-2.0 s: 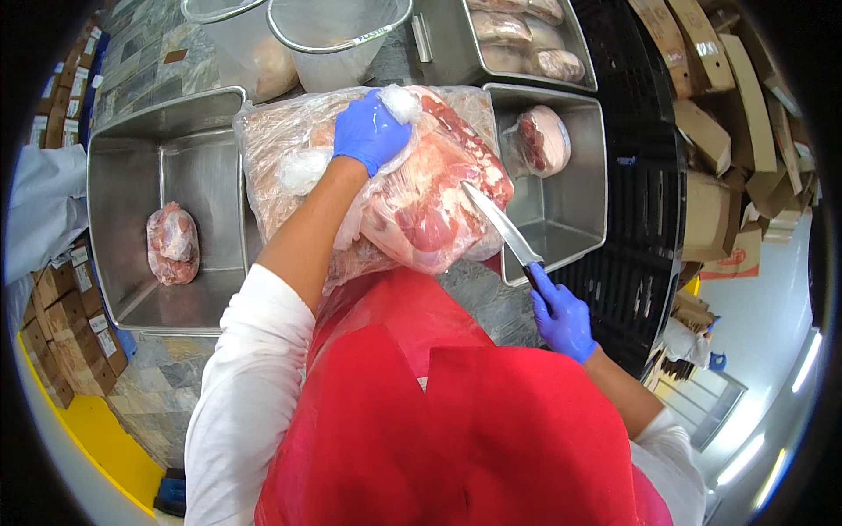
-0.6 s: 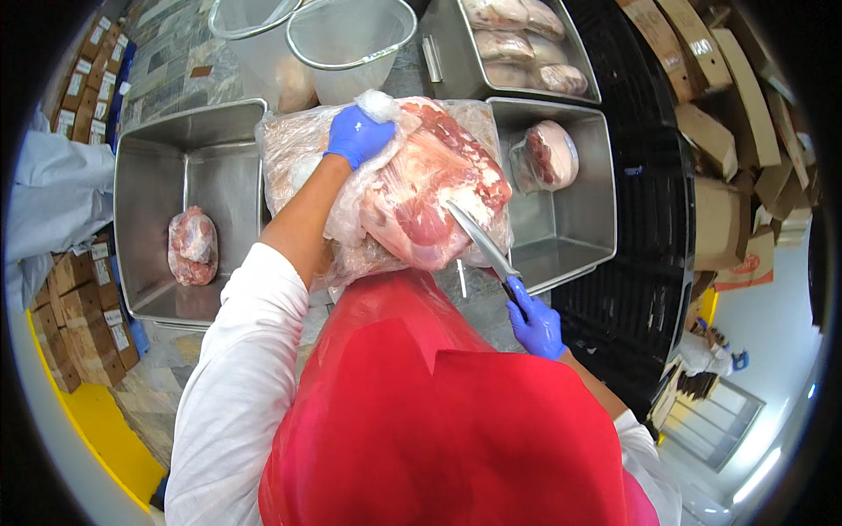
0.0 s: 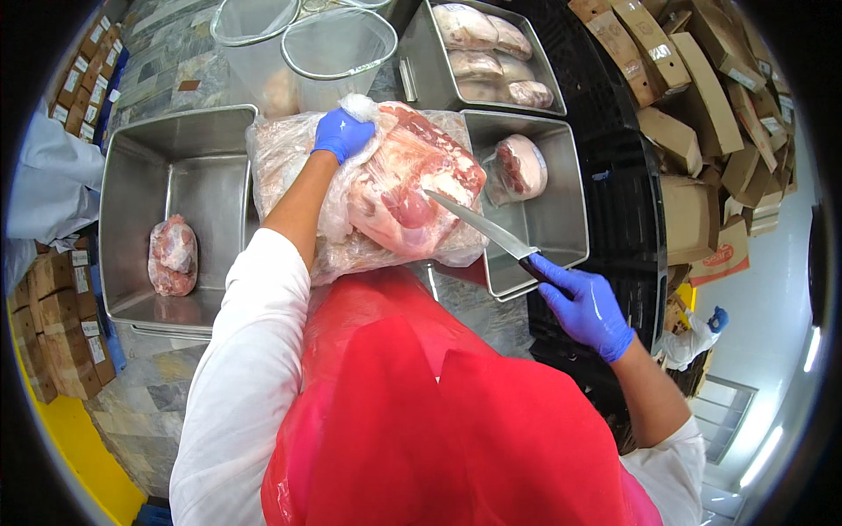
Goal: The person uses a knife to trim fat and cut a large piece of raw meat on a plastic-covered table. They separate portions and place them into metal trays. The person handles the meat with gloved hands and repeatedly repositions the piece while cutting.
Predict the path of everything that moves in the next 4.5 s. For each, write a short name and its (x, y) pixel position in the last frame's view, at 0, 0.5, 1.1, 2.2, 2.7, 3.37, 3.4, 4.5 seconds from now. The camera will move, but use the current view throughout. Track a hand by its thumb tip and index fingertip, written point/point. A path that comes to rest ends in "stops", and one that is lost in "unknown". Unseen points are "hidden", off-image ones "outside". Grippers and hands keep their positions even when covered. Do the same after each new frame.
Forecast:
black-handled butcher knife: (500, 237) (484, 230) (478, 253) (454, 266) (497, 263) (467, 220) stops
large piece of raw meat: (413, 181) (414, 180) (416, 180) (411, 178) (410, 175) (417, 159) (414, 160) (406, 169)
clear plastic meat wrapper: (355, 142) (355, 146) (354, 148) (342, 159) (317, 170) (257, 241) (258, 244) (275, 246)
left hand: (372, 124)/(365, 117) (374, 130)/(364, 126) (371, 130)/(361, 124) (350, 125)/(347, 127) (295, 108)/(299, 113) (237, 176)/(242, 194) (242, 181)/(246, 199) (268, 227)/(272, 217)
right hand: (544, 289)/(535, 256) (526, 277)/(512, 246) (505, 308)/(506, 279) (466, 305)/(468, 282) (491, 311)/(506, 289) (360, 222)/(368, 163) (332, 235)/(328, 174) (430, 222)/(451, 178)

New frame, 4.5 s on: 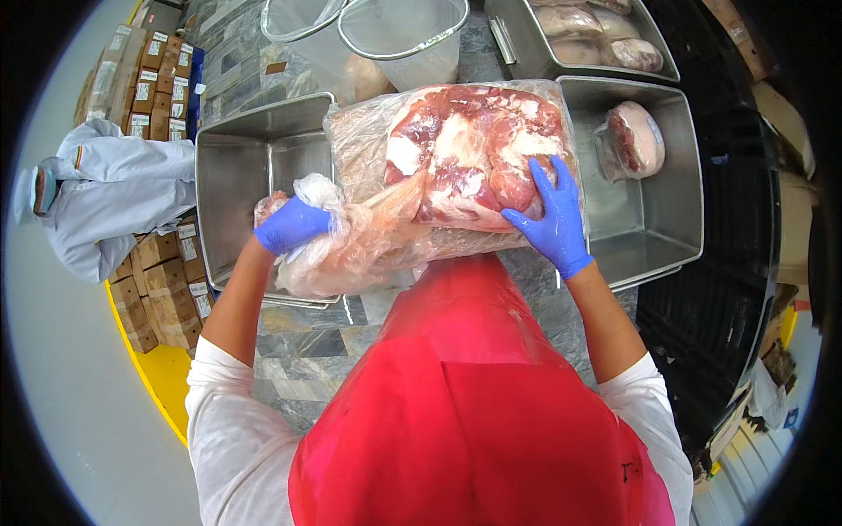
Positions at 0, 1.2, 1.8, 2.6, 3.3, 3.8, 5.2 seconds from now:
black-handled butcher knife: (553, 209) (553, 209) (553, 209) (554, 201) (609, 220) (578, 250) (567, 242)
large piece of raw meat: (476, 155) (473, 176) (480, 168) (470, 167) (464, 168) (468, 166) (462, 171)
clear plastic meat wrapper: (345, 239) (482, 111) (506, 110) (478, 92) (482, 93) (481, 96) (464, 92)
left hand: (335, 224)/(341, 211) (475, 73)/(458, 44) (487, 134)/(494, 90) (475, 118)/(472, 78) (481, 114)/(475, 78) (479, 115)/(473, 80) (464, 114)/(459, 81)
right hand: (506, 214)/(529, 164) (501, 143)/(503, 112) (547, 178)/(544, 170) (555, 241)/(569, 235) (662, 272)/(654, 238) (594, 308)/(602, 274) (577, 307)/(586, 274)

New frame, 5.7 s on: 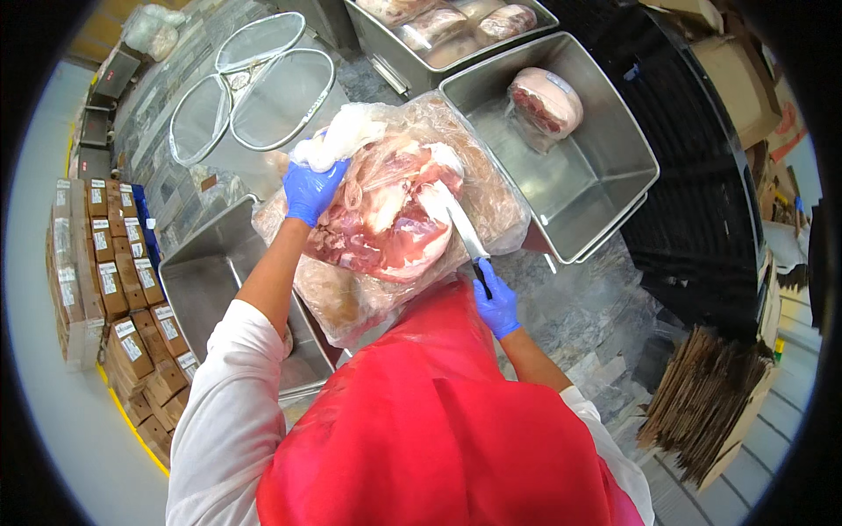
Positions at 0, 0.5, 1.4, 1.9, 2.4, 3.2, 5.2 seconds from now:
black-handled butcher knife: (468, 239) (532, 230) (539, 230) (494, 274) (503, 261) (547, 186) (493, 189)
large piece of raw meat: (384, 208) (393, 203) (397, 184) (401, 211) (396, 209) (405, 200) (393, 204)
clear plastic meat wrapper: (342, 137) (354, 143) (371, 144) (358, 132) (339, 137) (339, 153) (319, 152)
left hand: (345, 158)/(332, 140) (354, 169)/(343, 134) (365, 163)/(354, 137) (353, 154)/(343, 140) (330, 160)/(324, 151) (337, 175)/(325, 158) (320, 172)/(308, 169)
right hand: (474, 282)/(482, 258) (577, 278)/(570, 245) (589, 251)/(574, 219) (509, 318)/(517, 292) (536, 314)/(538, 285) (604, 196)/(586, 184) (519, 250)/(533, 226)

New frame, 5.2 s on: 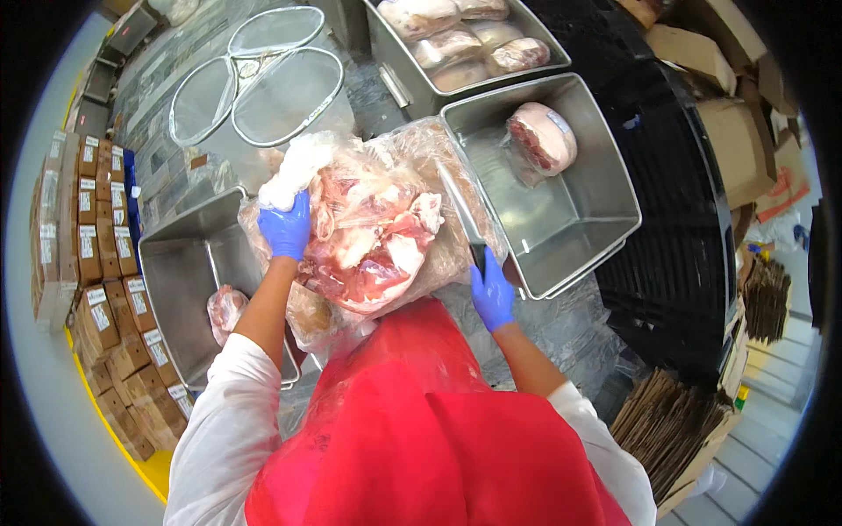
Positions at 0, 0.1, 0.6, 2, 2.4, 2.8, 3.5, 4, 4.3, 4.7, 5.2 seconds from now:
black-handled butcher knife: (467, 226) (454, 219) (441, 207) stops
large piece of raw meat: (366, 234) (363, 236) (359, 225) (303, 254) (349, 230) (350, 233) (295, 276) (185, 345) (203, 320) (203, 320) hidden
clear plastic meat wrapper: (303, 167) (298, 171) (304, 173) (242, 121) (282, 83) hidden hidden hidden hidden hidden hidden
left hand: (300, 188)/(289, 183) (297, 193)/(288, 187) (301, 198)/(294, 186) (244, 133)/(234, 116) (269, 131)/(262, 141) (268, 241)/(286, 226) (237, 304)/(243, 289) (230, 385)/(237, 364) (306, 337)/(308, 334) (261, 325)/(272, 329) (361, 258)/(345, 246)
right hand: (483, 288)/(500, 266) (466, 265)/(482, 245) (402, 187)/(411, 195) (301, 188)/(292, 159) (438, 195)/(437, 182) (444, 181)/(419, 185) (361, 209)/(353, 212) (198, 285)/(200, 299) (238, 385)/(236, 362) (454, 329)/(460, 315) (536, 360)/(539, 356)

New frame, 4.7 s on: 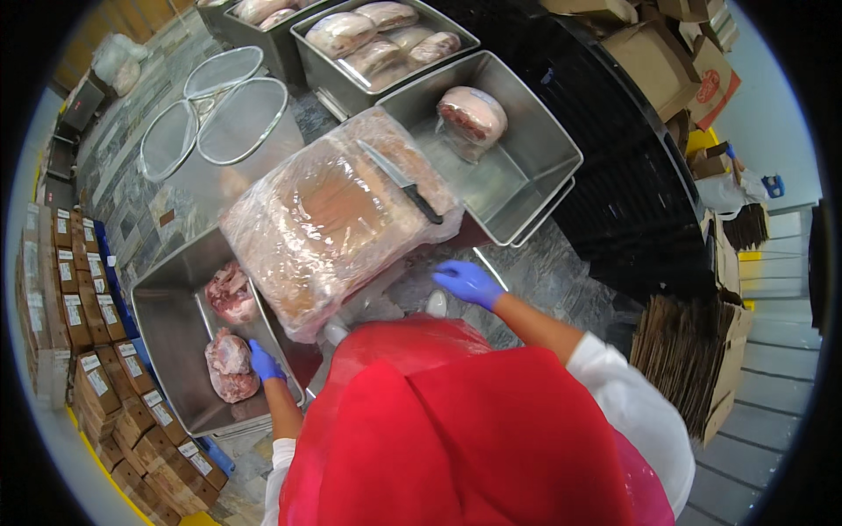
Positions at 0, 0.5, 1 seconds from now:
left hand: (253, 338)/(265, 343) (334, 233)/(318, 228) (436, 154)/(431, 146)
right hand: (434, 279)/(438, 269) (529, 310)/(531, 308) (577, 211)/(573, 208)

